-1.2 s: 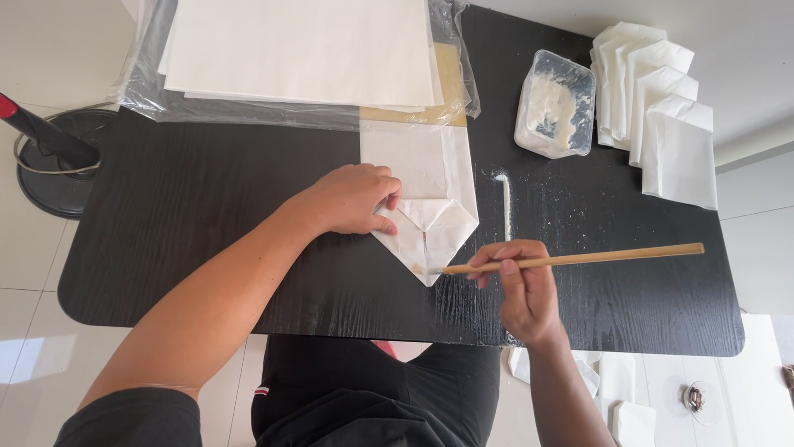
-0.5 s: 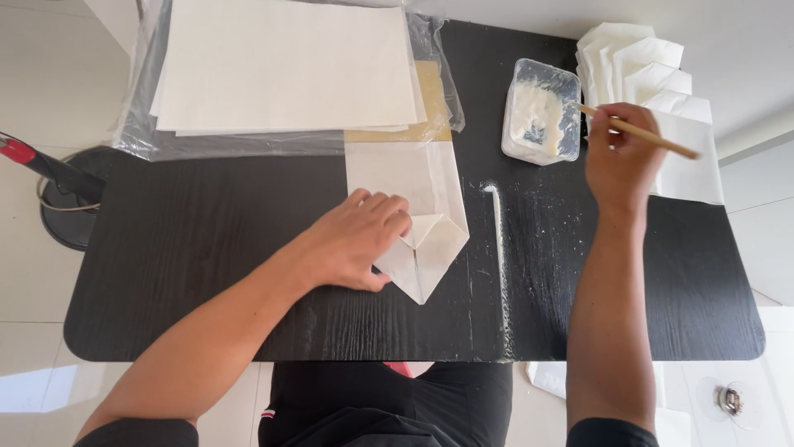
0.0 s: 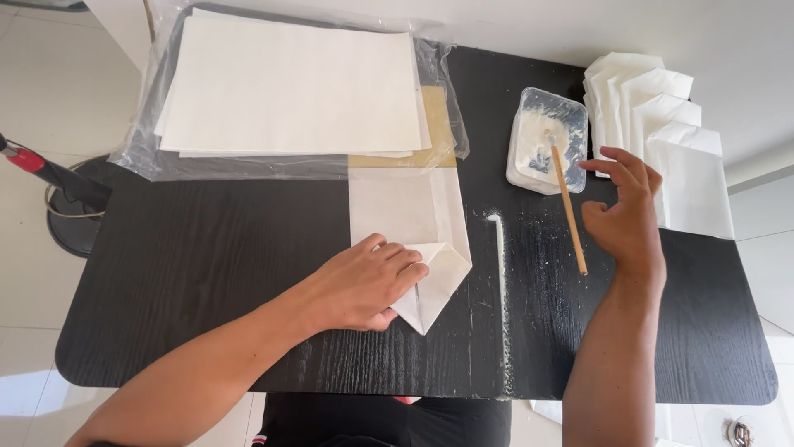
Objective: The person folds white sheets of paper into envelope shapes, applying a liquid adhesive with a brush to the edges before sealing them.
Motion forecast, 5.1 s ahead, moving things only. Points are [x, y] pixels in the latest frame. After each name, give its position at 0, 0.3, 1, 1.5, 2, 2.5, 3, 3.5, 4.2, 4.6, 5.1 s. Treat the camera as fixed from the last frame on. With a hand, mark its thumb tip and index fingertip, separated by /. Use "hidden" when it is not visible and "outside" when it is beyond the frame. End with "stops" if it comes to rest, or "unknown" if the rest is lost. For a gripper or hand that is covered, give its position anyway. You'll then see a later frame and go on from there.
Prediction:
folded white paper envelope: [408, 238] [409, 233] [401, 228] [396, 226] [397, 224] [394, 229] [396, 230] [390, 269] [402, 313] [402, 315] [414, 362]
yellow cardboard template: [434, 139] [434, 139] [434, 139] [434, 139] [434, 139] [434, 139] [434, 139] [434, 139] [397, 200] [395, 200] [396, 221]
left hand: [390, 316]/[418, 271] [405, 312]/[424, 266] [390, 294]/[418, 251] [385, 279]/[401, 233] [395, 264]/[395, 241] [392, 294]/[392, 276] [398, 294]/[396, 233] [382, 285]/[382, 218] [374, 309]/[355, 261] [376, 215]/[326, 181] [353, 230]/[335, 215]
right hand: [607, 212]/[579, 170] [630, 203]/[624, 149] [431, 319]/[432, 222] [414, 302]/[418, 240] [403, 274]/[418, 246] [413, 285]/[405, 276] [405, 301]/[403, 268] [432, 243]/[440, 216] [432, 239]/[454, 204] [430, 252]/[456, 203] [428, 286]/[460, 220]

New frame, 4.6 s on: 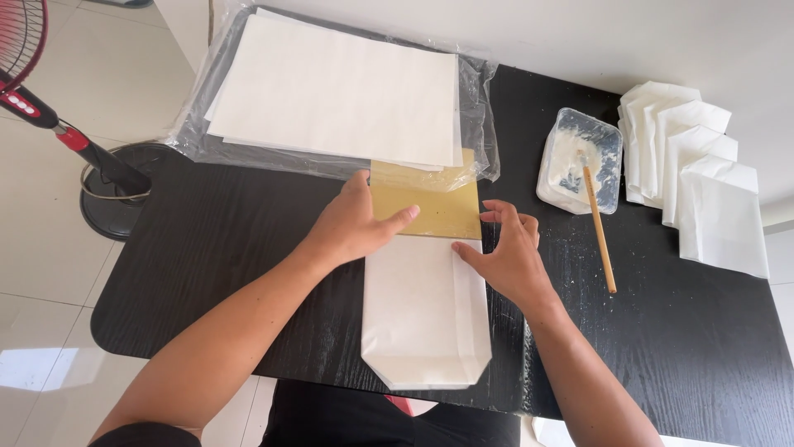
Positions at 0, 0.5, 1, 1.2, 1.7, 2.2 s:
folded white paper envelope: [426, 310] [433, 357] [407, 302] [429, 337] [450, 355] [466, 226]
yellow cardboard template: [424, 202] [423, 223] [424, 231] [416, 263] [405, 271] [381, 182]
left hand: [412, 211]/[364, 176] [387, 224]/[368, 210] [364, 268]/[385, 229] [371, 240]/[399, 220] [395, 183]/[366, 196] [314, 115]/[309, 153]
right hand: [457, 253]/[485, 209] [453, 285]/[487, 226] [479, 279]/[463, 237] [485, 274]/[458, 248] [464, 282]/[461, 238] [467, 230]/[470, 222]

